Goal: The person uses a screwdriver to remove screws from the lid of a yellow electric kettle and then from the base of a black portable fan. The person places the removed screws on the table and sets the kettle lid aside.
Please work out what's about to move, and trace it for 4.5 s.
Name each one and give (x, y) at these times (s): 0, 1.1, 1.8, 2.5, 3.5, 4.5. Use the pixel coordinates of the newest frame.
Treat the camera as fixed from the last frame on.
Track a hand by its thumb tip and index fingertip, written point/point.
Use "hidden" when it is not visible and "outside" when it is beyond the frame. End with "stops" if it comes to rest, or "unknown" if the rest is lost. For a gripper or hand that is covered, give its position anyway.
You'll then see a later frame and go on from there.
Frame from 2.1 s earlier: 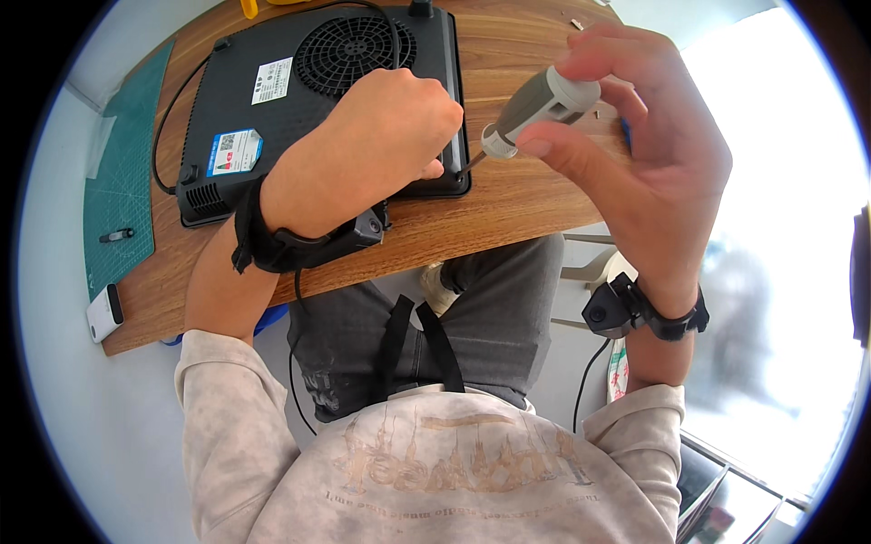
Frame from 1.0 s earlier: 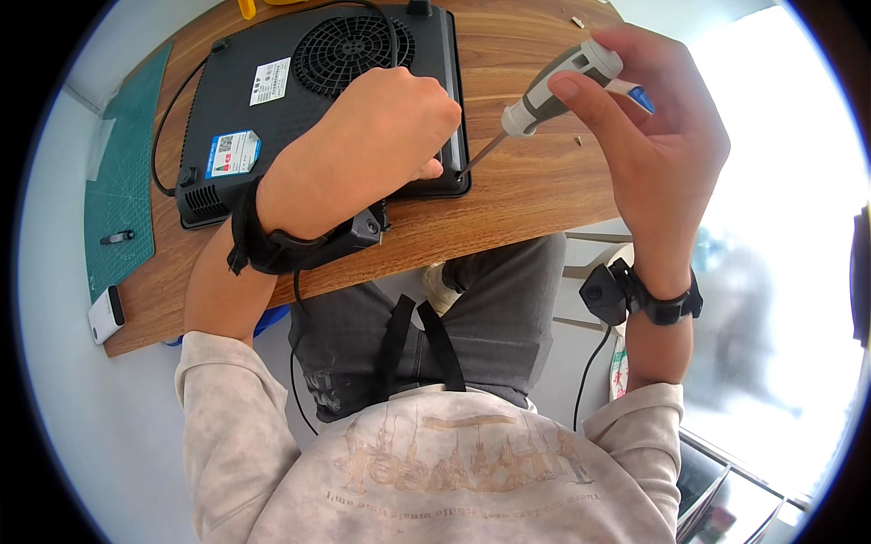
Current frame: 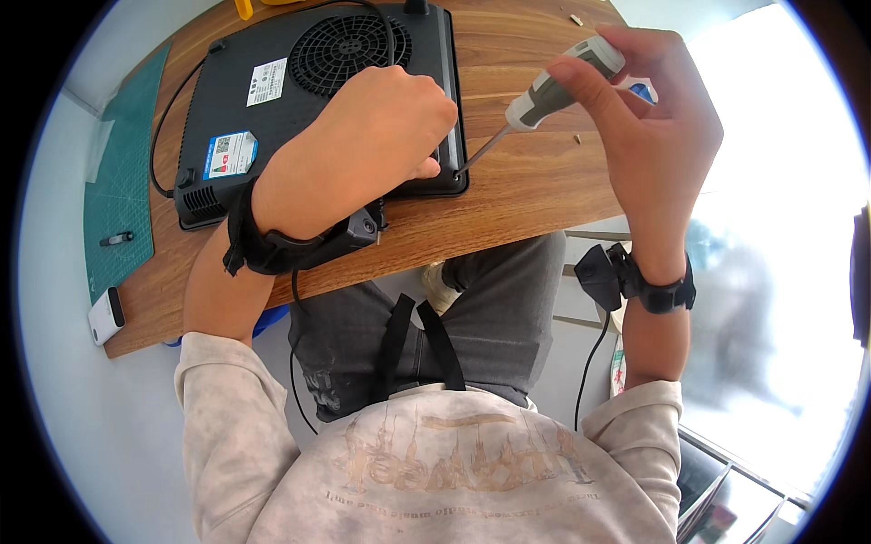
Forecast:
gray and white screwdriver: (542, 98) (527, 98) (510, 124) (518, 110) stops
right hand: (560, 66)/(593, 34) (545, 80)/(575, 38) (538, 146)/(551, 92) (554, 104)/(570, 38) (552, 108)/(555, 50) (549, 118)/(568, 52)

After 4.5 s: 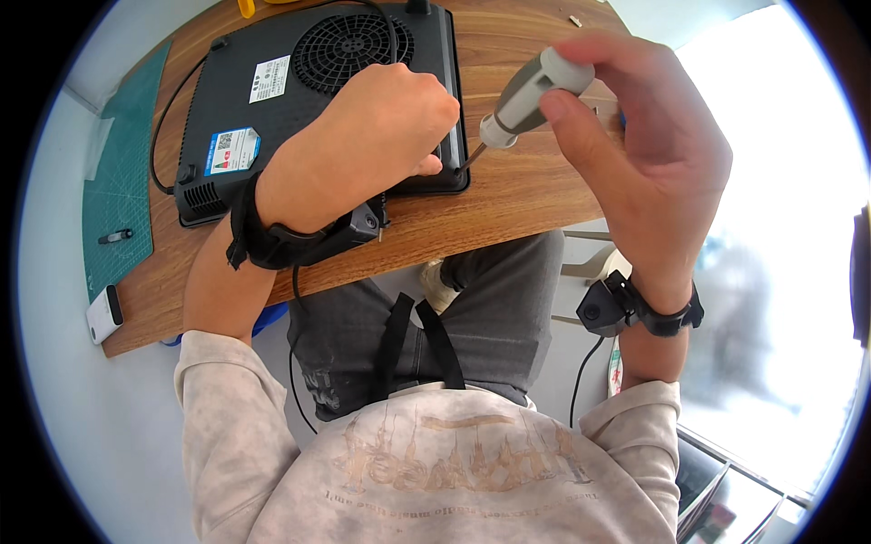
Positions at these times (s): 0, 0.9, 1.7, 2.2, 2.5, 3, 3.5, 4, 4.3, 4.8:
gray and white screwdriver: (519, 106) (525, 106) (557, 129) (600, 206) (592, 205) (597, 208) (597, 224) (590, 237) (591, 240) (586, 244)
left hand: (422, 162)/(418, 128) (421, 164)/(415, 129) (423, 161)/(417, 126) (424, 150)/(405, 121) (427, 151)/(410, 119) (425, 158)/(412, 125) (450, 161)/(450, 138) (449, 171)/(448, 167) (455, 174)/(449, 171) (458, 170)/(447, 160)
right hand: (550, 116)/(568, 53) (546, 113)/(581, 60) (563, 140)/(604, 70) (616, 206)/(669, 195) (612, 205)/(662, 196) (618, 212)/(657, 205) (617, 225)/(640, 218) (613, 239)/(632, 227) (611, 240)/(632, 231) (606, 243)/(625, 238)

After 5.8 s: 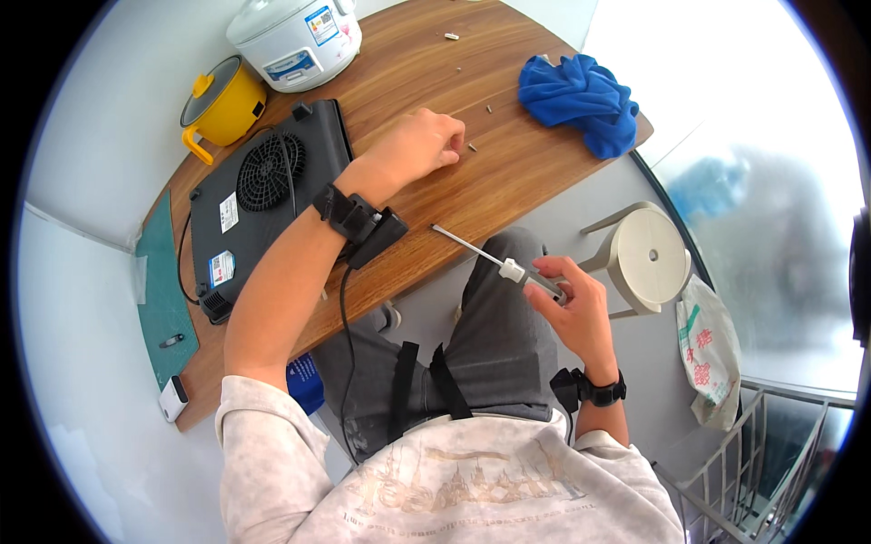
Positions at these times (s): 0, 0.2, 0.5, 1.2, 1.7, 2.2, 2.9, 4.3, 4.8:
gray and white screwdriver: (521, 276) (518, 276) (497, 274) (372, 231) (376, 194) (355, 147) (325, 147) (460, 238) (460, 238)
black induction cooker with fan grille: (275, 207) (275, 207) (275, 207) (279, 212) (282, 217) (272, 238) (275, 249) (296, 216) (296, 216)
left hand: (455, 156)/(450, 150) (430, 140)/(421, 133) (240, 171)/(232, 164) (220, 232)/(205, 213) (214, 266)/(205, 236) (245, 341)/(214, 288) (284, 334)/(248, 313) (303, 237)/(305, 216) (346, 182)/(361, 172)
right hand: (528, 290)/(537, 266) (526, 288)/(523, 271) (508, 271)/(490, 274) (355, 245)/(359, 225) (371, 204)/(369, 185) (348, 167)/(350, 148) (315, 164)/(310, 140) (442, 245)/(441, 232) (442, 245)/(439, 236)

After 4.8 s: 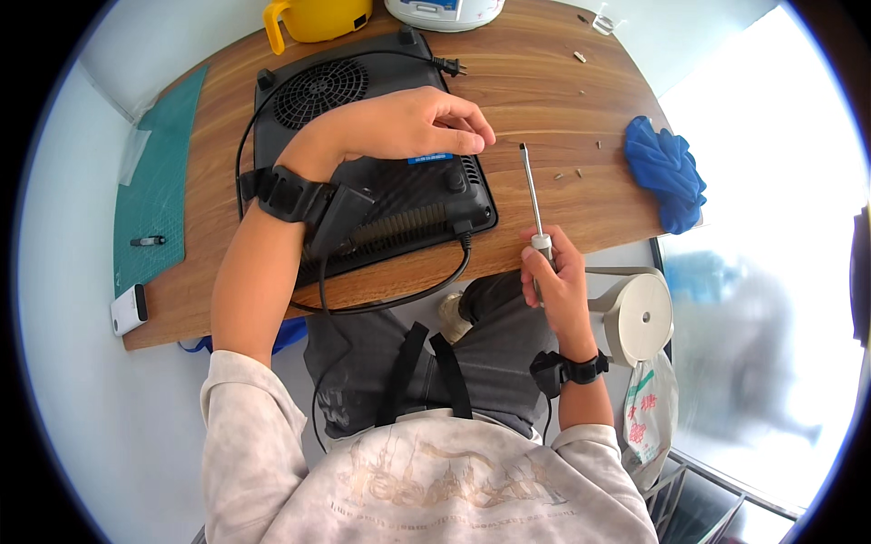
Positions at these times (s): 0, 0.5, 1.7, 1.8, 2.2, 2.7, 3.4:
gray and white screwdriver: (543, 250) (541, 258) (587, 271) (584, 270) (567, 257) (536, 214) (547, 198)
left hand: (481, 151)/(484, 145) (462, 172)/(467, 169) (460, 201)/(466, 180) (459, 203)/(466, 180) (460, 204)/(467, 181) (467, 205)/(475, 176) (463, 209)/(476, 184)
right hand: (524, 250)/(521, 239) (534, 260)/(539, 240) (588, 284)/(595, 267) (585, 281)/(591, 266) (570, 278)/(573, 264) (540, 209)/(549, 196) (550, 172)/(566, 159)

